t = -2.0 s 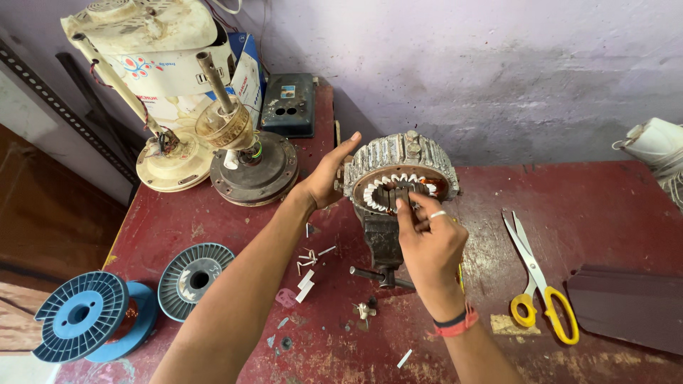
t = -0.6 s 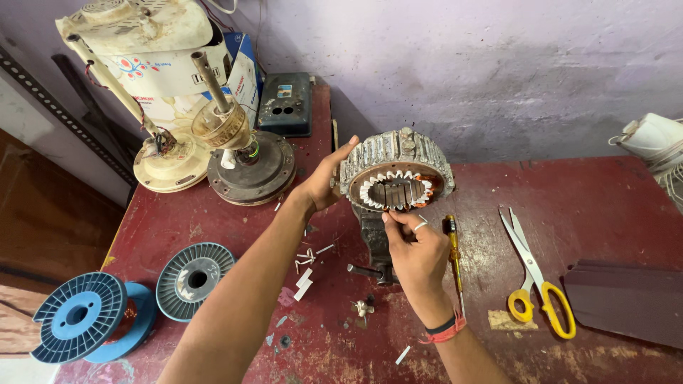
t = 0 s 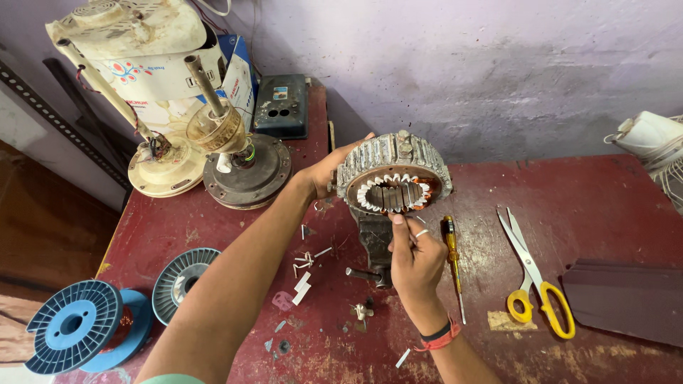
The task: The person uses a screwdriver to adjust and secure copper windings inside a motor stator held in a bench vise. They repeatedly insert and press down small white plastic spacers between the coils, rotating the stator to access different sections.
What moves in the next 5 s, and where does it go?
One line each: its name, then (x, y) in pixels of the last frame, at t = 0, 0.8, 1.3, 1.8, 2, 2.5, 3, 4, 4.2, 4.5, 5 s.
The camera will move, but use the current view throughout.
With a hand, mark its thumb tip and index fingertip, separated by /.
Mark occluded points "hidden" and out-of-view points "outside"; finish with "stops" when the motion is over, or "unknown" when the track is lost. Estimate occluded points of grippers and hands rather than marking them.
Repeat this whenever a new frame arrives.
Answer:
thin copper wire strand: (399, 210) (401, 211) (401, 215) (405, 214) (409, 216) (409, 224) (407, 218) (405, 229) (405, 229) (405, 229) hidden
left hand: (369, 135)/(392, 153) (379, 227)/(371, 180) (384, 222)/(374, 183) (394, 213)/(388, 183) (394, 215)/(388, 183) (393, 216)/(386, 180) (391, 220)/(388, 183) (387, 221)/(383, 179) (387, 219)/(382, 177) (389, 222)/(385, 181) (388, 222)/(385, 185)
right hand: (397, 219)/(389, 221) (402, 215)/(391, 217) (400, 222)/(393, 218) (408, 224)/(397, 221) (414, 222)/(401, 231) (410, 236)/(397, 248) (404, 226)/(391, 239) (419, 219)/(444, 195) (418, 214)/(437, 155) (412, 218)/(404, 187) (403, 219)/(401, 187)

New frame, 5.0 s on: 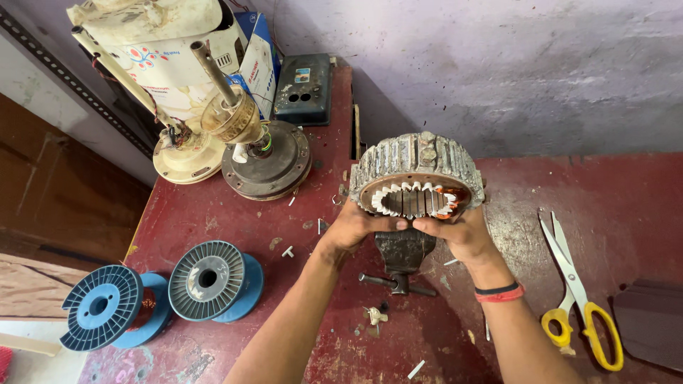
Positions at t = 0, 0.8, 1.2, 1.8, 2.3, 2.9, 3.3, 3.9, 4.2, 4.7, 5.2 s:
thin copper wire strand: hidden hidden hidden hidden (420, 256) (427, 253) hidden hidden hidden (426, 241) (425, 248)
left hand: (403, 227)/(403, 185) (402, 228)/(401, 184) (397, 257)/(372, 234) outside/(371, 373) (427, 288)/(396, 251) (423, 288)/(427, 286) (414, 229)/(372, 187) (407, 225)/(392, 186) (407, 226)/(390, 185) (409, 225)/(394, 186) (424, 267)/(400, 251)
right hand: (420, 226)/(421, 188) (419, 224)/(417, 198) (419, 224)/(420, 195) (419, 226)/(419, 191) (421, 223)/(420, 190) (419, 225)/(419, 196) (419, 225)/(420, 196) (416, 224)/(419, 191) (417, 223)/(418, 202) (421, 220)/(419, 206) (419, 223)/(419, 195)

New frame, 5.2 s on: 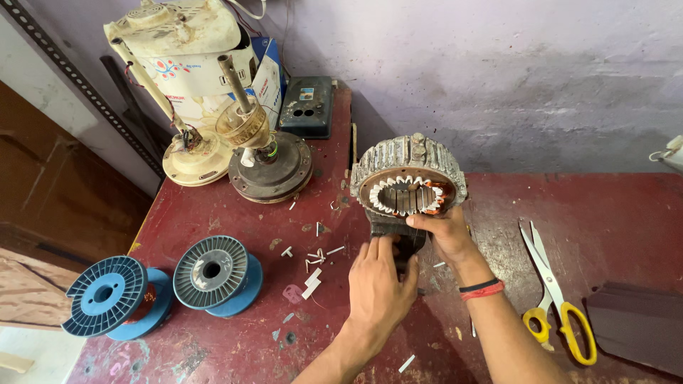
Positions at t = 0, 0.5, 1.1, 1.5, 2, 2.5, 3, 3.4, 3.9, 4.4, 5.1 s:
thin copper wire strand: (414, 243) (423, 251) (418, 229) (420, 244) hidden hidden hidden (411, 238) (413, 241) (390, 273) (405, 236)
left hand: (413, 256)/(392, 241) (426, 302)/(423, 302) (414, 240)/(405, 251) (417, 267)/(415, 279) (385, 243)/(346, 198) (403, 223)/(399, 186) (398, 226)/(396, 185) (398, 224)/(397, 191) (399, 225)/(397, 189) (401, 227)/(392, 182) (396, 224)/(373, 184)
right hand: (409, 219)/(410, 195) (409, 219)/(411, 194) (420, 221)/(415, 195) (423, 223)/(417, 199) (413, 220)/(414, 190) (413, 221)/(414, 194) (408, 222)/(410, 196) (426, 230)/(433, 227) (408, 266)/(411, 272) (374, 320)/(377, 319) (410, 255)/(411, 262)

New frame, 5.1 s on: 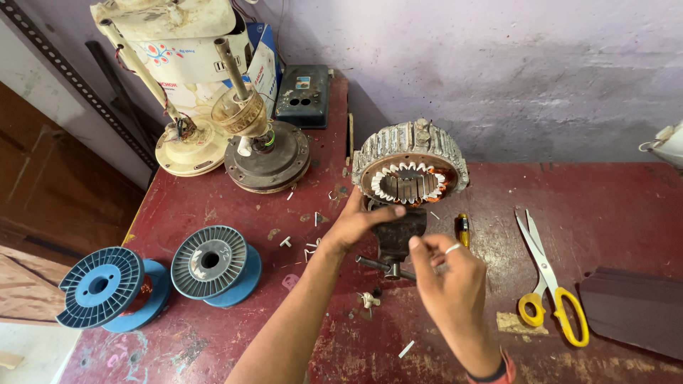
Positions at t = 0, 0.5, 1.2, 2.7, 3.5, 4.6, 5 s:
thin copper wire strand: (412, 224) (417, 210) (387, 225) (417, 203) (415, 186) (417, 202) (418, 197)
left hand: (402, 213)/(377, 174) (399, 204)/(391, 174) (400, 197)/(393, 174) (403, 210)/(394, 212) (358, 135)/(388, 152) (370, 140)/(388, 154) (373, 134)/(391, 149)
right hand: (417, 243)/(418, 250) (427, 218)/(429, 233) (370, 244)/(381, 241) (427, 205)/(427, 213) (409, 191)/(414, 207) (415, 220)/(417, 224) (416, 207)/(415, 222)

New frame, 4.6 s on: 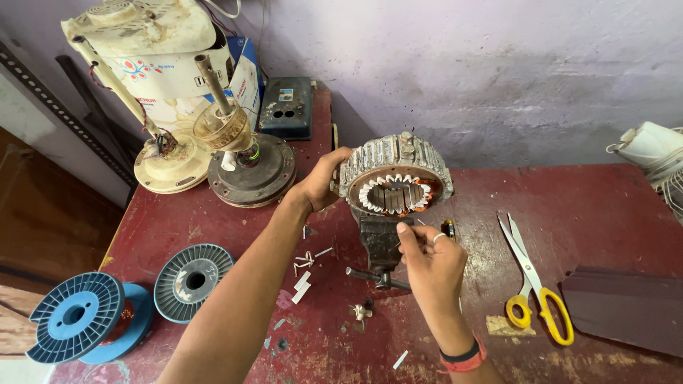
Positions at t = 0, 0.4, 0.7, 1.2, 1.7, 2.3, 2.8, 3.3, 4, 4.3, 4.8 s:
left hand: (355, 152)/(373, 164) (357, 145)/(375, 159) (364, 139)/(384, 160) (363, 142)/(390, 159) (341, 203)/(357, 171) (392, 221)/(388, 185) (392, 223)/(389, 185) (389, 222)/(385, 187) (391, 219)/(384, 183) (390, 218)/(384, 187) (394, 221)/(391, 190)
right hand: (403, 229)/(404, 233) (403, 216)/(403, 230) (401, 217)/(403, 233) (402, 219)/(403, 239) (404, 219)/(402, 236) (403, 221)/(401, 237) (413, 227)/(439, 210) (401, 216)/(404, 182) (402, 218)/(399, 188) (401, 217)/(399, 187) (456, 211)/(463, 201)

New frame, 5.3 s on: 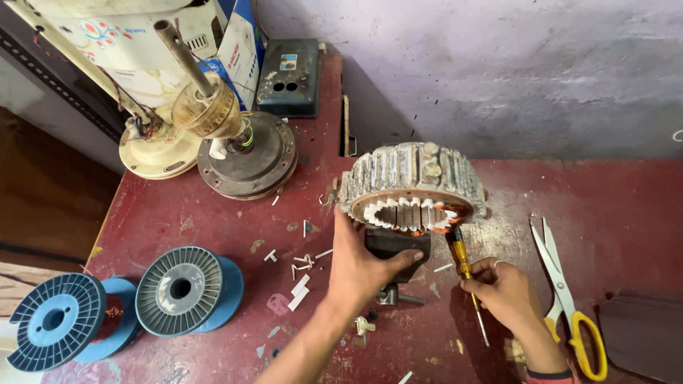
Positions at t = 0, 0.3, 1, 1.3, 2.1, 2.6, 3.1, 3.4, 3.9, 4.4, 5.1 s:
ribbed metal motor stator: (411, 189) (413, 185) (399, 184) (392, 186) (393, 177) (392, 174) (390, 180) (392, 172) stops
dark metal bench vise: (397, 247) (407, 247) (386, 238) (410, 242) (400, 236) (393, 233) (391, 240) (393, 236) (399, 234) stops
yellow-handled screwdriver: (465, 272) (471, 278) (512, 266) (535, 265) (485, 180) (485, 182) (478, 186) (482, 188) (498, 208) (506, 208) (503, 210)
left hand: (419, 253)/(364, 197) (440, 259)/(348, 209) (396, 266)/(339, 171) (374, 264)/(349, 160) (373, 275)/(340, 183) (312, 215)/(311, 212) (304, 197)/(304, 206) (307, 176)/(302, 173) (303, 227)/(318, 208) (310, 177)/(311, 187) (298, 324)/(301, 241)
right hand: (467, 284)/(471, 275) (469, 283)/(476, 275) (502, 268)/(497, 261) (516, 251)/(504, 249) (463, 178)/(458, 177) (465, 173)/(458, 176) (461, 176)/(458, 176) (466, 186)/(464, 181) (476, 195)/(478, 195) (480, 195)/(480, 194) (480, 200)/(480, 198)

